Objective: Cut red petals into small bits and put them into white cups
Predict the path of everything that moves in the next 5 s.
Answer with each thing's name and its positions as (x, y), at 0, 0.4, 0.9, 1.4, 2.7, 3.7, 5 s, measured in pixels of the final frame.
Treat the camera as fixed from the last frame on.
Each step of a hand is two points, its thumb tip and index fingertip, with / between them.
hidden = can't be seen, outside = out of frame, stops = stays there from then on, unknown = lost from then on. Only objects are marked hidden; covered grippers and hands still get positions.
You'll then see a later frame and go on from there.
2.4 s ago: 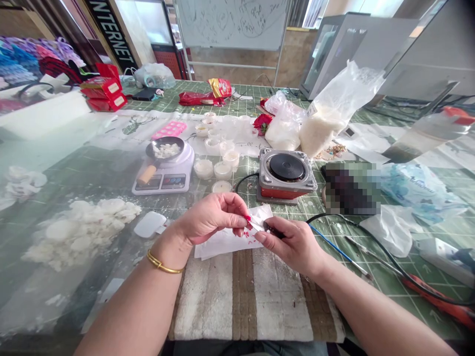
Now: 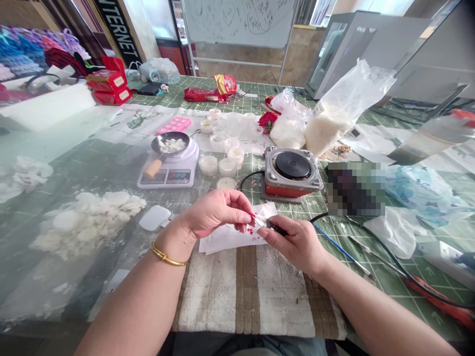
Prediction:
red petal: (252, 218) (254, 216) (253, 217) (250, 215) (243, 267) stops
red-handled thread snips: (271, 225) (271, 225) (270, 225) (274, 221) (295, 235) (296, 268) (296, 268)
white tissue sheet: (235, 238) (235, 238) (235, 238) (235, 238) (249, 239) (239, 229) (213, 184)
left hand: (254, 220)/(252, 214) (255, 219)/(252, 214) (255, 221)/(252, 216) (252, 219)/(250, 214) (252, 229)/(255, 233) (215, 222)/(209, 217) unknown
right hand: (262, 232)/(271, 237) (262, 232)/(270, 238) (262, 232)/(268, 236) (264, 228)/(273, 233) (293, 240)/(285, 243) (271, 221)/(272, 226) (246, 185)/(248, 185)

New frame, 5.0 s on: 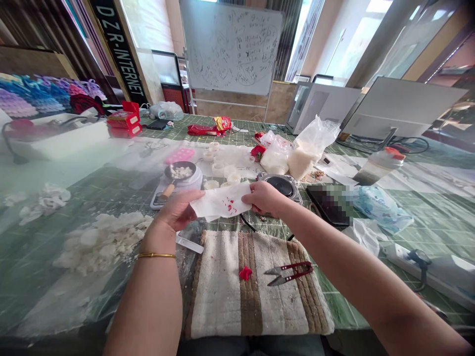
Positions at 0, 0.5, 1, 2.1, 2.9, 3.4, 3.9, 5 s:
white tissue sheet: (222, 202) (218, 197) (217, 198) (257, 228) stops
small white cup: (228, 207) (228, 207) (228, 207) (231, 205) (246, 206) (261, 227) (265, 236) (265, 236)
thin blue brush: hidden hidden hidden hidden (356, 232) (322, 209) (303, 225) (310, 217)
right hand: (245, 202)/(246, 203) (243, 192)/(240, 190) (240, 200)/(238, 200) (314, 244)/(316, 249) (351, 235)/(348, 234) (330, 202)/(328, 203) (312, 218)/(309, 218) (318, 214)/(315, 214)

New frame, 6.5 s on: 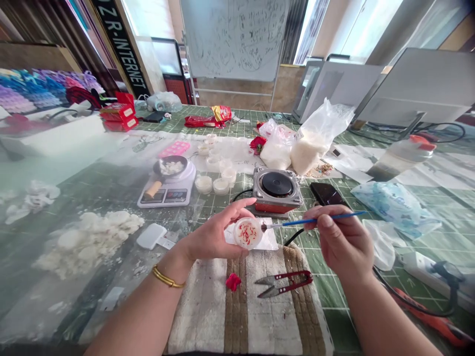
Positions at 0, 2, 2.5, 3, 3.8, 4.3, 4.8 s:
red petal: (233, 282) (233, 282) (233, 282) (233, 282) (233, 282) (237, 269) (243, 251)
red-handled thread snips: (284, 283) (284, 283) (284, 283) (284, 283) (284, 283) (282, 284) (280, 268)
small white cup: (247, 233) hidden hidden (201, 155) stops
small white cup: (203, 184) (203, 184) (203, 184) (203, 184) (213, 200) stops
thin blue brush: (313, 221) hidden hidden hidden (328, 265) (335, 272) (335, 272)

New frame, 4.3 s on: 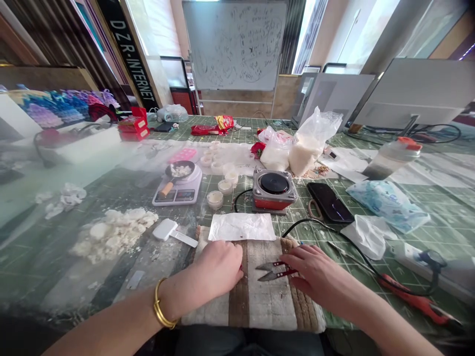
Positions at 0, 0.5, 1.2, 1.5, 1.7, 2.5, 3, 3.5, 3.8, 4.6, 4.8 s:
red petal: (239, 252) (242, 233) (248, 228) (242, 219) (229, 202) (239, 210) (241, 214) (242, 219) (250, 226) (253, 233) (253, 233)
red-handled thread snips: (279, 269) (277, 254) (274, 232) (272, 236) (255, 248) (256, 276) (265, 270) (265, 241) (278, 231) (273, 245) (271, 252)
white tissue sheet: (242, 226) (242, 226) (242, 226) (242, 226) (239, 224) (240, 241) (236, 245) stops
left hand: (242, 271)/(235, 267) (245, 239)/(239, 235) (249, 225)/(248, 224) (241, 214)/(241, 214) (228, 199)/(228, 197) (236, 210)/(238, 205) (240, 212)/(239, 212) (242, 218)/(240, 215) (251, 226)/(248, 224) (254, 231)/(253, 236) (253, 232)/(253, 236)

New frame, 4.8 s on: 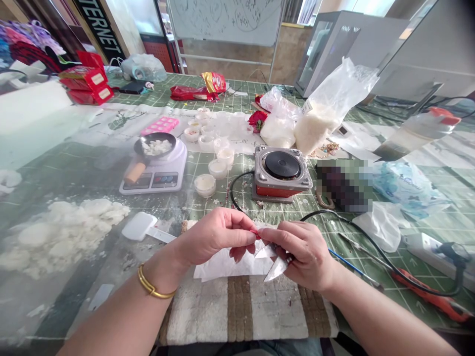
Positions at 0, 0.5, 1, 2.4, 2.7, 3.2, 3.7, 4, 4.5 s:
red petal: (258, 235) (256, 232) (257, 237) (252, 242) (251, 244) (254, 245) stops
red-handled thread snips: (282, 258) (283, 238) (279, 260) (272, 248) stops
left hand: (260, 237)/(259, 240) (261, 237)/(258, 237) (261, 240)/(256, 246) (252, 248)/(256, 248) (253, 250)/(256, 251) (253, 250)/(254, 250) (256, 249)/(256, 251) (254, 247)/(253, 247) (254, 248)/(256, 250)
right hand: (275, 243)/(260, 236) (267, 241)/(261, 234) (269, 244)/(260, 240) (259, 259)/(277, 258) (258, 259)/(276, 259) (257, 262)/(276, 260) stops

